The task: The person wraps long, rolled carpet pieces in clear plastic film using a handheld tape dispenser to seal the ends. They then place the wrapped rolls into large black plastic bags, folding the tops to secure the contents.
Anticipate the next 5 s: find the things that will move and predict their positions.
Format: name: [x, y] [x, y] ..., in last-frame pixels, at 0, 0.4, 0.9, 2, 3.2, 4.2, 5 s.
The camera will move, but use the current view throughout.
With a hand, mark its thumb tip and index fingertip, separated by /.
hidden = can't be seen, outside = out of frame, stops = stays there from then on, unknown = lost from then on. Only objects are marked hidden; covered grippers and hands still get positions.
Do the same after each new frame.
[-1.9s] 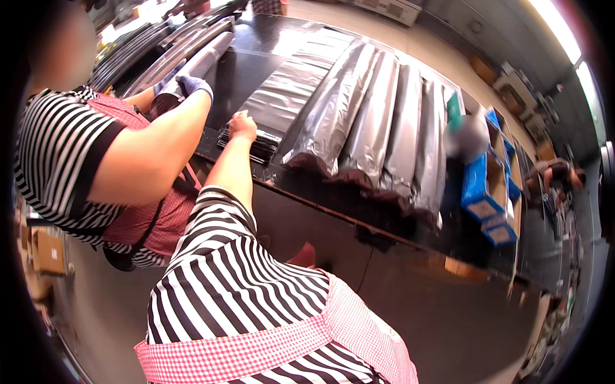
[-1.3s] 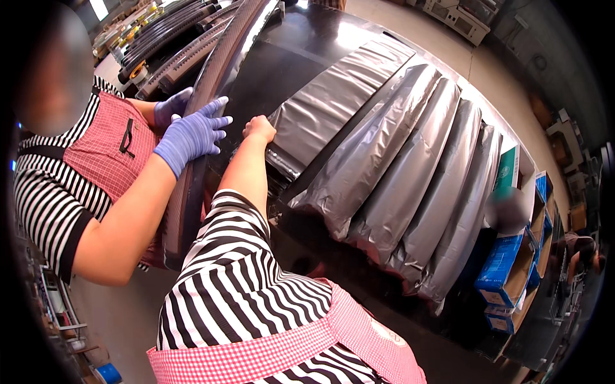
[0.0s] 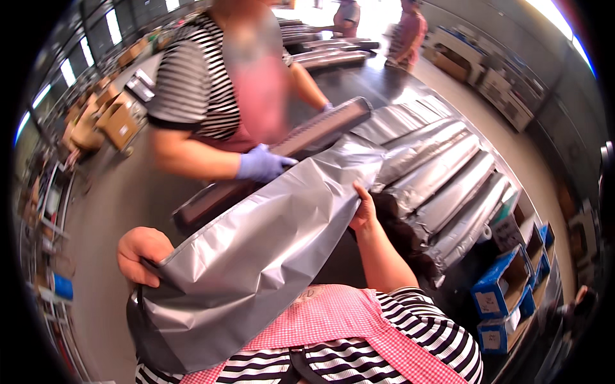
stack of gray plastic bags: [255, 252] [111, 333] [83, 293] [76, 161] [111, 102] [177, 49] [235, 18]
left hand: [151, 290]/[168, 281] [69, 334]/[65, 319] [62, 304]/[63, 298] [56, 179]/[60, 178] [96, 106]/[98, 104] [169, 42]/[173, 42] [212, 25]/[217, 24]
right hand: [359, 187]/[338, 185] [224, 292]/[224, 293] [148, 252]/[147, 258] [119, 152]/[117, 155] [140, 115]/[138, 116] [174, 48]/[179, 46] outside

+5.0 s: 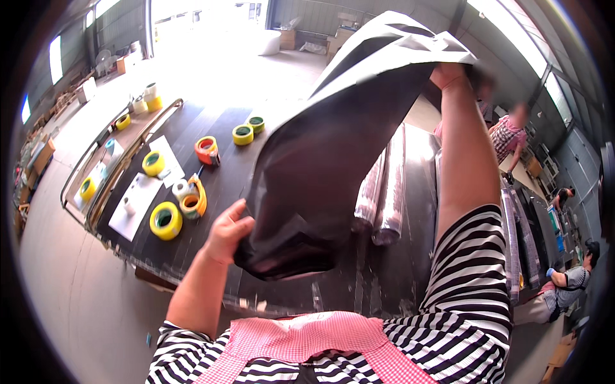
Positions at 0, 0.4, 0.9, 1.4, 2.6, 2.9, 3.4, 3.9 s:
stack of gray plastic bags: [332, 144] [311, 184] [312, 184] [319, 173] [307, 201] stops
film-wrapped carpet roll: [371, 182] [371, 182] [371, 182] [366, 171] [364, 239] [363, 239] [378, 276] [336, 338]
left hand: [247, 225]/[254, 203] [276, 265]/[274, 258] [284, 283]/[279, 275] [286, 277]/[280, 269] [304, 284]/[306, 280] [303, 279]/[305, 275] [305, 266]/[304, 263] [307, 248]/[306, 249]
right hand: [431, 38]/[417, 35] [344, 158]/[349, 158] [334, 139]/[336, 132] [357, 170]/[377, 154] [355, 307]/[393, 284] [354, 301]/[393, 279] outside/[370, 360] outside

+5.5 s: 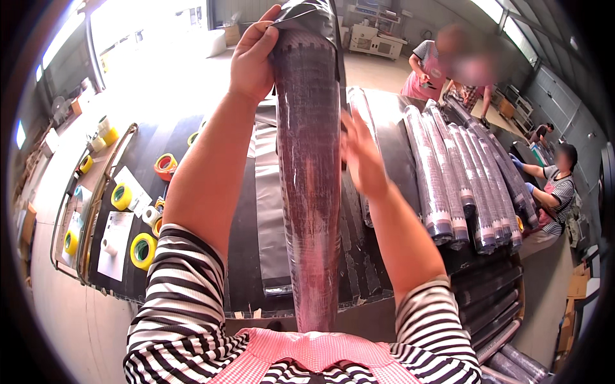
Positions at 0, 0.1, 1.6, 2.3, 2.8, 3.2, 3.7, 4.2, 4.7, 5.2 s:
film-wrapped carpet roll: [310, 173] [310, 170] [311, 277] hidden hidden hidden hidden hidden hidden hidden
gray plastic bag: [309, 17] [309, 20] [300, 167] [299, 228] [305, 253] [305, 254] [306, 255] [300, 242] [293, 228] [292, 210]
left hand: [270, 30]/[280, 22] [286, 36]/[287, 35] [305, 252]/[275, 229] [281, 304]/[276, 299] [336, 314]/[337, 306] [339, 315]/[340, 307] [340, 315]/[339, 311] [230, 381]/[231, 379] [287, 297]/[289, 295] [278, 271]/[283, 277]
right hand: [349, 138]/[351, 116] [338, 72]/[331, 64] [315, 261]/[309, 244] [334, 309]/[333, 309] [341, 311]/[335, 317] [344, 311]/[336, 315] [345, 311]/[342, 316] [352, 310]/[344, 306] [336, 289]/[333, 289] [329, 264]/[324, 268]

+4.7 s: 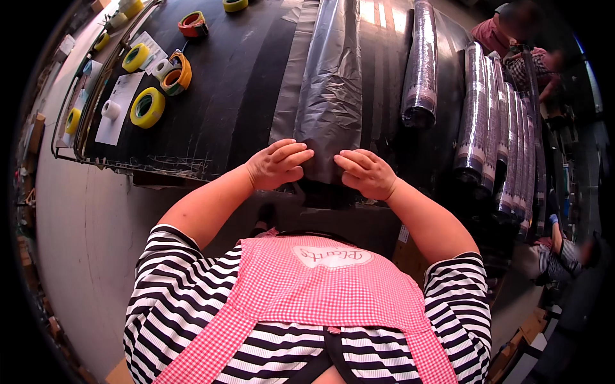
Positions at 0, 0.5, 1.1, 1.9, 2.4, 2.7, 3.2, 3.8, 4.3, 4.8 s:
gray plastic bag: [331, 82] [333, 66] [342, 70] [333, 64] [258, 42] [239, 71] [252, 52] stops
film-wrapped carpet roll: [421, 62] [421, 62] [421, 62] [421, 62] [421, 62] [427, 65] [410, 136] [402, 140] [379, 146] [365, 195]
gray plastic bag: hidden hidden hidden hidden [312, 67] [312, 67] [312, 67] [327, 67] [318, 70] [334, 62]
left hand: [293, 171]/[297, 168] [292, 137]/[296, 146] [290, 128]/[287, 129] [298, 110]/[298, 102] [237, 122]/[230, 94] [232, 115]/[222, 91] [266, 146]/[273, 132] [301, 145]/[304, 142] [305, 137]/[304, 135] [324, 113]/[328, 112]
right hand: [351, 179]/[348, 176] [352, 147]/[344, 149] [364, 145]/[358, 156] [352, 106]/[356, 102] [289, 87]/[301, 78] [417, 102]/[434, 106] [387, 233]/[417, 207] [381, 197]/[425, 177] [380, 240]/[407, 205] [392, 317]/[406, 281]

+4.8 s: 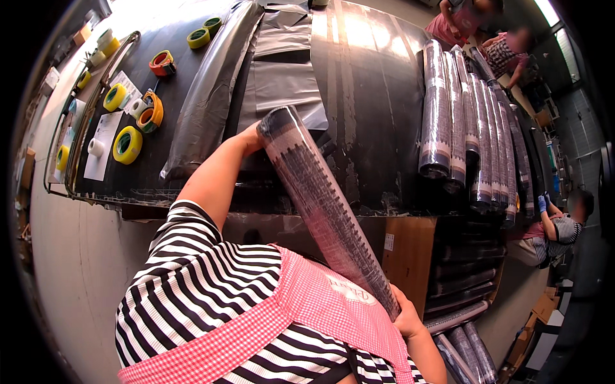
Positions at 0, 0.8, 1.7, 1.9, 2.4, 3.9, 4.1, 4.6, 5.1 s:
film-wrapped carpet roll: [329, 206] [322, 147] [313, 101] [306, 100] [314, 178] [305, 250] [304, 252] [298, 250] [286, 232]
gray plastic bag: [286, 84] [293, 17] outside outside [314, 36] [330, 86] [347, 84] [295, 84] [336, 92]
left hand: [282, 134]/[287, 133] [276, 23]/[281, 16] outside outside [291, 140]/[295, 133] [292, 236]/[301, 235] [287, 195]/[283, 188] [297, 212]/[293, 180] [301, 255]/[300, 213]
right hand: [376, 323]/[386, 286] [350, 269]/[361, 224] [354, 12]/outside [340, 20]/[337, 14] [338, 181]/[336, 178] [334, 224]/[328, 217] [353, 220]/[350, 211] [297, 214]/[309, 181] [299, 259]/[308, 229]

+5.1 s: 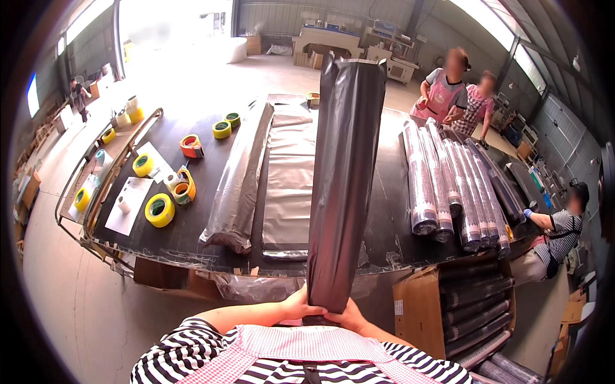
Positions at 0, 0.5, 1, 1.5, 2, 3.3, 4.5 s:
film-wrapped carpet roll: [313, 287] [302, 273] hidden hidden hidden hidden hidden
gray plastic bag: [343, 178] [294, 187] [288, 193] [291, 215] [290, 216] [287, 212] [288, 185]
left hand: [325, 311]/[321, 277] [303, 297]/[284, 244] [277, 241]/[263, 234] [311, 288]/[311, 283] [325, 282]/[325, 274] [220, 361]/[220, 356] [265, 232]/[278, 233]
right hand: [324, 314]/[328, 291] [319, 261]/[312, 252] [315, 264]/[317, 263] [328, 281]/[329, 284] [328, 282]/[329, 282] [335, 277]/[334, 275] [324, 230]/[316, 235]

